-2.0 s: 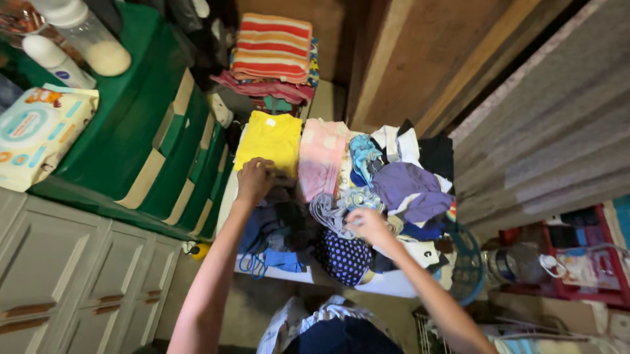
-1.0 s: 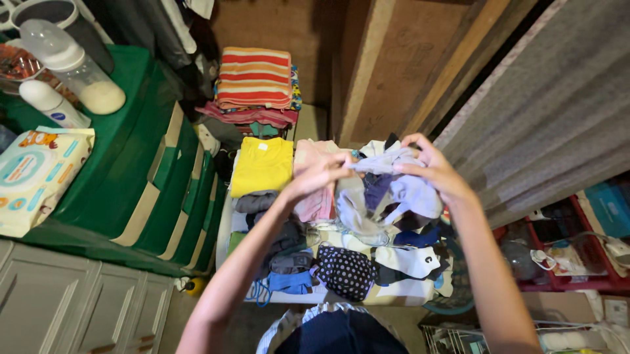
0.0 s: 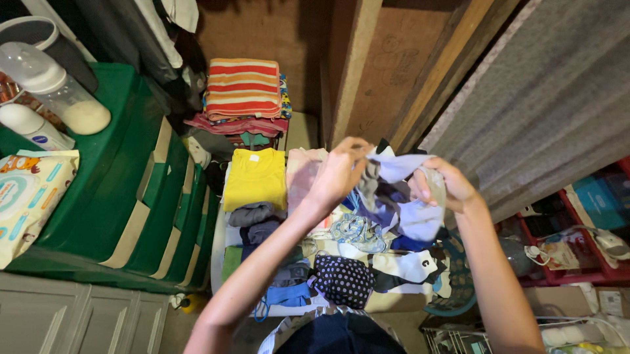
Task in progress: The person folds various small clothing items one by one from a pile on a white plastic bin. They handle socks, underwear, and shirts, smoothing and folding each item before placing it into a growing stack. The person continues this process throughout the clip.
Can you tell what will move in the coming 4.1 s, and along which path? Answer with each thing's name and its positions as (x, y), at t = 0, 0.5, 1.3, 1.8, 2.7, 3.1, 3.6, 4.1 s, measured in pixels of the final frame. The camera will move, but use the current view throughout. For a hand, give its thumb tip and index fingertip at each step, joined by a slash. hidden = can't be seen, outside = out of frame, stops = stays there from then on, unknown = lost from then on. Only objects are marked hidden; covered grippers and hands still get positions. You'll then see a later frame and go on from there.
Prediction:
pale lavender-gray underwear: (404, 192) (418, 191) (373, 197) (363, 180) (380, 178) (359, 148) (352, 166) (365, 171)
left hand: (364, 162)/(370, 153) (386, 196)/(383, 161) (392, 166)/(384, 157) (368, 148)/(369, 139) (290, 146)/(308, 144) (311, 143)/(315, 117) (290, 138)/(302, 103) (279, 135)/(301, 114)
right hand: (427, 161)/(431, 194) (445, 146)/(429, 139) (400, 191)/(404, 169) (371, 165)/(372, 154) (443, 169)/(419, 156) (430, 172)/(430, 150) (399, 208)/(381, 205) (441, 149)/(434, 142)

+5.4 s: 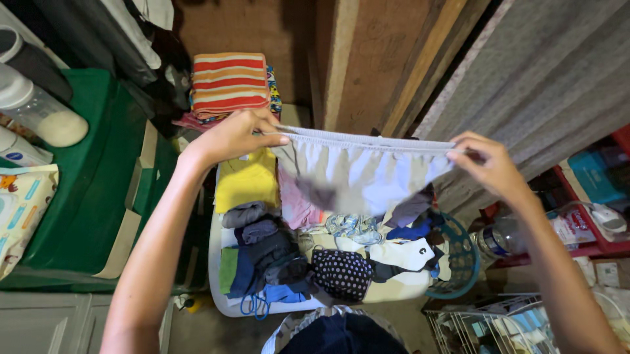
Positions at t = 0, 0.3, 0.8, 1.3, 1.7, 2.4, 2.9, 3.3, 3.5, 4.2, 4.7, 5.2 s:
pale lavender-gray underwear: (362, 169) (384, 156) (390, 179) (397, 166) (395, 162) (394, 158) (394, 154) (410, 150) (408, 183) (382, 201) (392, 196) (397, 195)
left hand: (284, 144)/(283, 139) (326, 109)/(329, 93) (333, 189)/(337, 186) (377, 201)/(387, 192) (377, 179)/(382, 172) (384, 177)/(384, 168) (390, 173)/(392, 162) (397, 145)/(400, 143) (405, 157)/(397, 155) (389, 184)/(382, 178) (384, 182)/(391, 181) (377, 214)/(396, 203)
right hand: (451, 159)/(450, 162) (464, 121)/(462, 115) (453, 209)/(447, 205) (417, 207)/(419, 196) (399, 191)/(398, 182) (397, 177)/(398, 167) (405, 161)/(407, 158) (420, 149)/(419, 142) (428, 166)/(426, 160) (397, 188)/(397, 177) (392, 199)/(393, 182) (403, 193)/(413, 183)

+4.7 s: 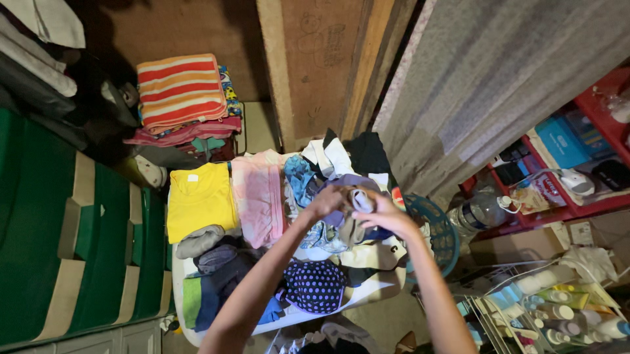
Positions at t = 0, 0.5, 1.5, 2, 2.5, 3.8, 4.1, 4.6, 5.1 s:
pale lavender-gray underwear: (356, 209) (362, 208) (368, 183) (367, 181) (367, 192) (365, 204) (342, 216) (296, 264) (225, 278)
left hand: (347, 195)/(356, 191) (343, 232)/(361, 218) (359, 185)/(353, 188) (362, 190)/(350, 169) (361, 202)/(358, 194) (371, 221)/(348, 180) (354, 217)/(340, 198) (314, 243)/(314, 227) (253, 239)/(242, 218)
right hand: (355, 216)/(355, 196) (367, 205)/(377, 192) (376, 200)/(389, 173) (378, 191)/(373, 178) (378, 197)/(377, 178) (375, 195)/(377, 191) (370, 205)/(365, 195) (337, 224)/(341, 214) (287, 218)/(291, 218)

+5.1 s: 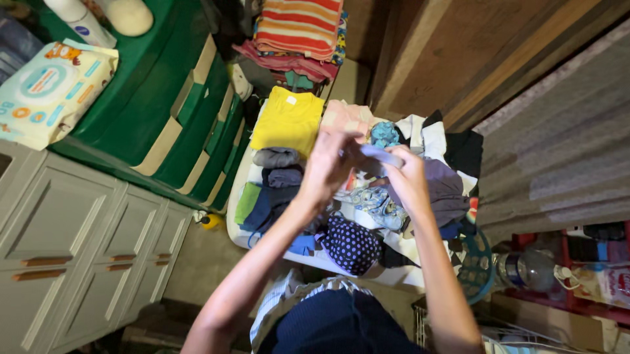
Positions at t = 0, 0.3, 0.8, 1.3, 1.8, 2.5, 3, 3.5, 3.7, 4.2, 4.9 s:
pale lavender-gray underwear: (374, 157) (339, 172) (335, 187) (330, 205) stops
blue floral underwear: (379, 206) (379, 206) (379, 206) (379, 206) (379, 206) (416, 176) (445, 160) (457, 148) (446, 142) (474, 133) (503, 109)
purple garment: (438, 191) (438, 191) (438, 191) (438, 191) (461, 160) (485, 122) stops
left hand: (353, 158)/(357, 135) (324, 167)/(332, 150) (325, 182)/(317, 169) (325, 205)/(322, 191) (383, 205)/(377, 186) (410, 157)/(417, 126) (394, 140)/(422, 129) (377, 85)/(394, 92) (393, 82)/(413, 82) (404, 80)/(395, 80) (429, 48)/(449, 33)
right hand: (383, 160)/(387, 161) (337, 182)/(346, 170) (339, 201)/(339, 197) (391, 207)/(402, 186) (459, 182)/(472, 178) (424, 161)/(428, 161) (502, 152)/(512, 150) (535, 159)/(522, 149) (518, 165)/(506, 156) (580, 172)/(574, 163) (601, 138)/(590, 132)

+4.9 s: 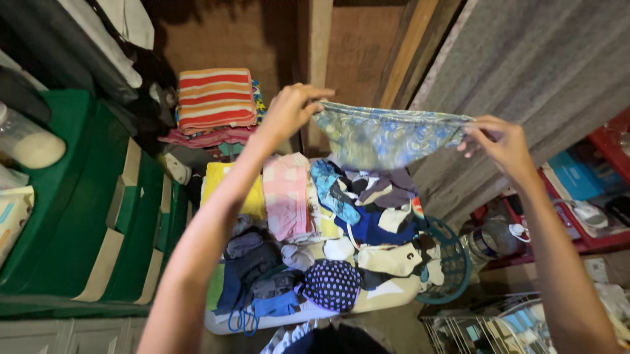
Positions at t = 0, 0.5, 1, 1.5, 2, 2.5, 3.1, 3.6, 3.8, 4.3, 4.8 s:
blue floral underwear: (389, 137) (382, 179) (383, 168) (378, 167) (381, 164) (382, 164) (377, 164) (398, 185) (399, 207) (381, 202) (381, 197)
left hand: (320, 108)/(330, 93) (325, 186)/(332, 183) (364, 208)/(364, 196) (356, 193)/(358, 186) (362, 195)/(364, 183) (355, 181)/(360, 176) (364, 182)/(365, 176) (386, 184)/(379, 177) (387, 196)/(376, 191) (378, 198)/(373, 195) (371, 193)/(376, 189)
right hand: (469, 130)/(461, 129) (438, 211)/(432, 207) (399, 208)/(401, 199) (387, 196)/(385, 187) (381, 193)/(379, 187) (380, 185)/(380, 178) (387, 181)/(377, 172) (403, 188)/(398, 185) (413, 212)/(407, 201) (396, 206)/(390, 207) (388, 206)/(388, 197)

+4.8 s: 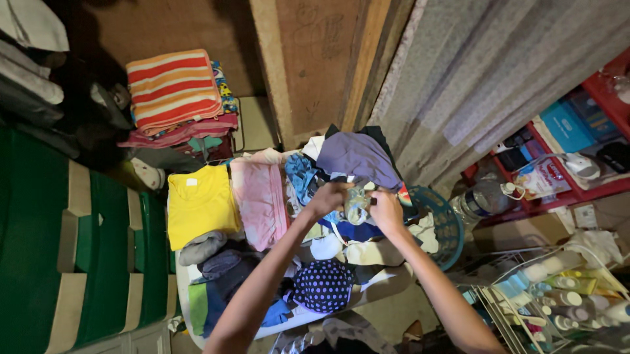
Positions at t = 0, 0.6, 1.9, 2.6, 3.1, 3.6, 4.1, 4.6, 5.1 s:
blue floral underwear: (357, 204) (364, 199) (360, 214) (365, 206) (353, 214) (360, 229) (359, 213) (345, 212) (305, 216)
left hand: (348, 194)/(354, 188) (368, 206)/(359, 185) (344, 236)/(348, 221) (354, 226)/(355, 205) (344, 224)/(340, 201) (347, 219)/(354, 206) (361, 237)/(348, 199) (339, 226)/(321, 190) (294, 238)/(297, 198)
right hand: (368, 205)/(368, 194) (370, 204)/(367, 200) (368, 211)/(357, 200) (366, 220)/(368, 198) (353, 221)/(359, 211) (363, 226)/(364, 215) (359, 211)/(346, 201) (352, 218)/(349, 196) (333, 232)/(319, 219)

